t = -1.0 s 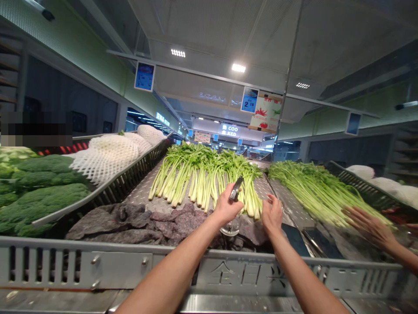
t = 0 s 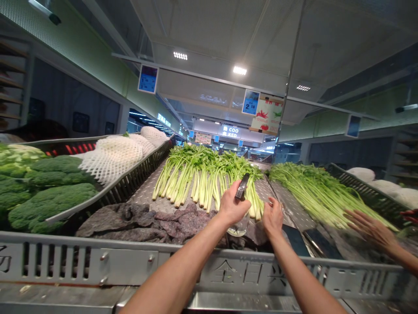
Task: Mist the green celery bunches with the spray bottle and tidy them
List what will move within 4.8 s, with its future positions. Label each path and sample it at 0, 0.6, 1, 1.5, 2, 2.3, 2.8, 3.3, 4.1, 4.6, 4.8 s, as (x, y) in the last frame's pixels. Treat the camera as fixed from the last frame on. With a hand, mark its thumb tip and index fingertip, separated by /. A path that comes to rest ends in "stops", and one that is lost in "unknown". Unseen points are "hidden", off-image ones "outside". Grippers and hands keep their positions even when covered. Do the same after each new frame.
clear spray bottle with black trigger head: (239, 208) (228, 204) (221, 204) (211, 199) (207, 201) (206, 203) (204, 202) (201, 200) (183, 196) (183, 196) (190, 197)
left hand: (245, 202)/(247, 189) (234, 197)/(235, 186) (227, 196)/(228, 186) (218, 195)/(220, 185) (213, 195)/(215, 185) (213, 198)/(215, 188) (210, 198)/(212, 187) (206, 196)/(207, 185) (188, 191)/(187, 180) (189, 192)/(188, 181) (197, 191)/(195, 180)
right hand: (267, 203)/(268, 197) (260, 203)/(261, 195) (258, 203)/(259, 196) (253, 194)/(254, 187) (240, 187)/(241, 181) (236, 189)/(237, 183) (237, 191)/(237, 185) (237, 191)/(238, 186) (236, 191)/(236, 187) (231, 192)/(230, 188) (204, 206)/(205, 191)

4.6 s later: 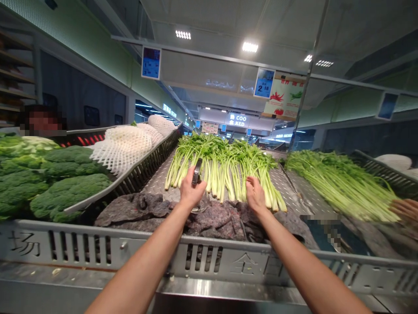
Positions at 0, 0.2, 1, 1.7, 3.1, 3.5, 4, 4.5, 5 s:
clear spray bottle with black trigger head: (196, 186) (204, 188) (243, 154) (257, 179) (195, 120) (175, 134) (217, 164) (261, 193) (264, 194)
dark gray-brown cloth: (227, 221) (227, 221) (227, 221) (227, 221) (209, 215) (194, 211) (205, 214) (232, 220) (230, 220)
left hand: (202, 182)/(200, 171) (210, 181)/(207, 170) (278, 263)/(323, 271) (210, 184)/(204, 174) (219, 204)/(219, 208) (204, 199)/(203, 199) (192, 192)/(193, 193) (214, 218)/(223, 218) (206, 179)/(207, 173)
right hand: (246, 182)/(244, 177) (219, 197)/(219, 182) (241, 143)/(245, 140) (253, 166)/(254, 164) (193, 105)/(195, 103) (169, 129)/(173, 128) (213, 155)/(216, 157) (259, 179)/(260, 183) (264, 182)/(265, 185)

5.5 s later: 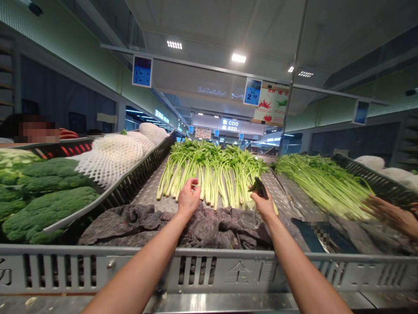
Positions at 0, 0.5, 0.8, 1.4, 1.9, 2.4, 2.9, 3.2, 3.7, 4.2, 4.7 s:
clear spray bottle with black trigger head: (257, 201) (259, 205) (260, 203) (257, 201) (231, 194) (228, 196) (227, 195) (220, 197) (204, 201) (203, 206) (209, 199)
left hand: (197, 187)/(198, 182) (196, 186)/(196, 179) (196, 187)/(196, 180) (192, 181)/(190, 174) (179, 179)/(179, 174) (182, 180)/(182, 175) (180, 179)/(181, 175) (178, 179)/(178, 174) (175, 178)/(176, 174) (175, 179)/(176, 174) (179, 179)/(179, 173)
right hand: (252, 193)/(253, 185) (260, 193)/(260, 186) (261, 194)/(263, 184) (256, 192)/(257, 183) (229, 184)/(230, 177) (227, 186)/(227, 180) (225, 187)/(225, 180) (219, 183)/(219, 174) (201, 190)/(199, 181) (200, 193)/(197, 184) (210, 185)/(210, 177)

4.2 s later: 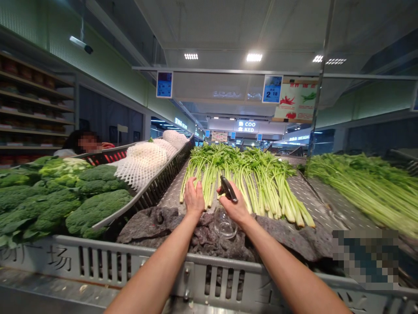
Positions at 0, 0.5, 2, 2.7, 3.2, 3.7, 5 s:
clear spray bottle with black trigger head: (227, 211) (233, 205) (267, 204) (294, 207) (292, 211) (288, 211) (287, 211)
left hand: (197, 183)/(197, 178) (201, 183)/(200, 177) (206, 185)/(205, 179) (207, 185)/(206, 180) (208, 186)/(208, 181) (223, 184)/(221, 179) (220, 186)/(218, 182)
right hand: (223, 197)/(219, 189) (233, 189)/(232, 181) (267, 192)/(267, 184) (292, 192)/(293, 183) (291, 195)/(292, 187) (288, 196)/(288, 189) (288, 197)/(287, 188)

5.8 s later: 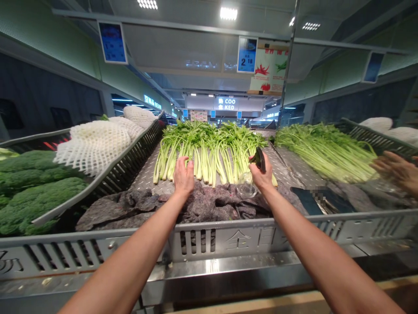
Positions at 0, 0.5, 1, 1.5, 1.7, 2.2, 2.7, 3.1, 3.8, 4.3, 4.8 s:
clear spray bottle with black trigger head: (251, 177) (250, 179) (245, 181) (249, 178) (248, 178) (248, 179) (250, 179) (251, 180) (239, 171) (231, 174) (224, 170)
left hand: (190, 162)/(189, 158) (189, 162)/(190, 158) (190, 162)/(191, 159) (190, 162)/(191, 159) (190, 163)/(192, 160) (192, 163)/(194, 164) (192, 163)/(194, 163) (192, 163)/(193, 161) (193, 162)/(193, 158) (220, 178)/(214, 165) (226, 187)/(219, 172)
right hand: (253, 165)/(252, 157) (248, 167)/(246, 160) (239, 174)/(238, 168) (247, 167)/(246, 162) (247, 166)/(247, 160) (246, 168)/(243, 164) (248, 167)/(246, 164) (251, 165)/(249, 162) (237, 157)/(236, 156) (230, 160)/(229, 156) (224, 155)/(223, 150)

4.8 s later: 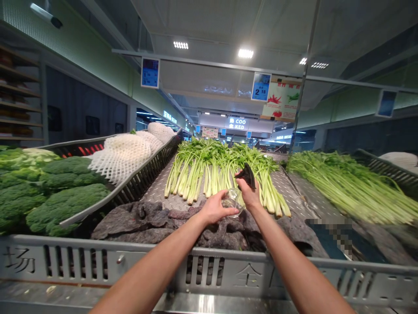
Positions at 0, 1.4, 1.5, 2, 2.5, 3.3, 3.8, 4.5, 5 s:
clear spray bottle with black trigger head: (238, 192) (228, 200) (227, 201) (233, 193) (232, 193) (237, 192) (243, 190) (250, 194) (254, 195)
left hand: (238, 211)/(232, 193) (233, 220)/(226, 203) (233, 220)/(226, 204) (233, 213)/(226, 190) (234, 215)/(227, 191) (238, 212)/(231, 189) (246, 212)/(236, 189) (252, 218)/(242, 192) (255, 220)/(245, 194)
right hand: (238, 178)/(238, 172) (223, 191)/(220, 185) (224, 193)/(219, 188) (232, 183)/(231, 177) (231, 184)/(230, 178) (237, 182)/(238, 176) (243, 181)/(243, 177) (249, 185)/(250, 181) (253, 186)/(254, 183)

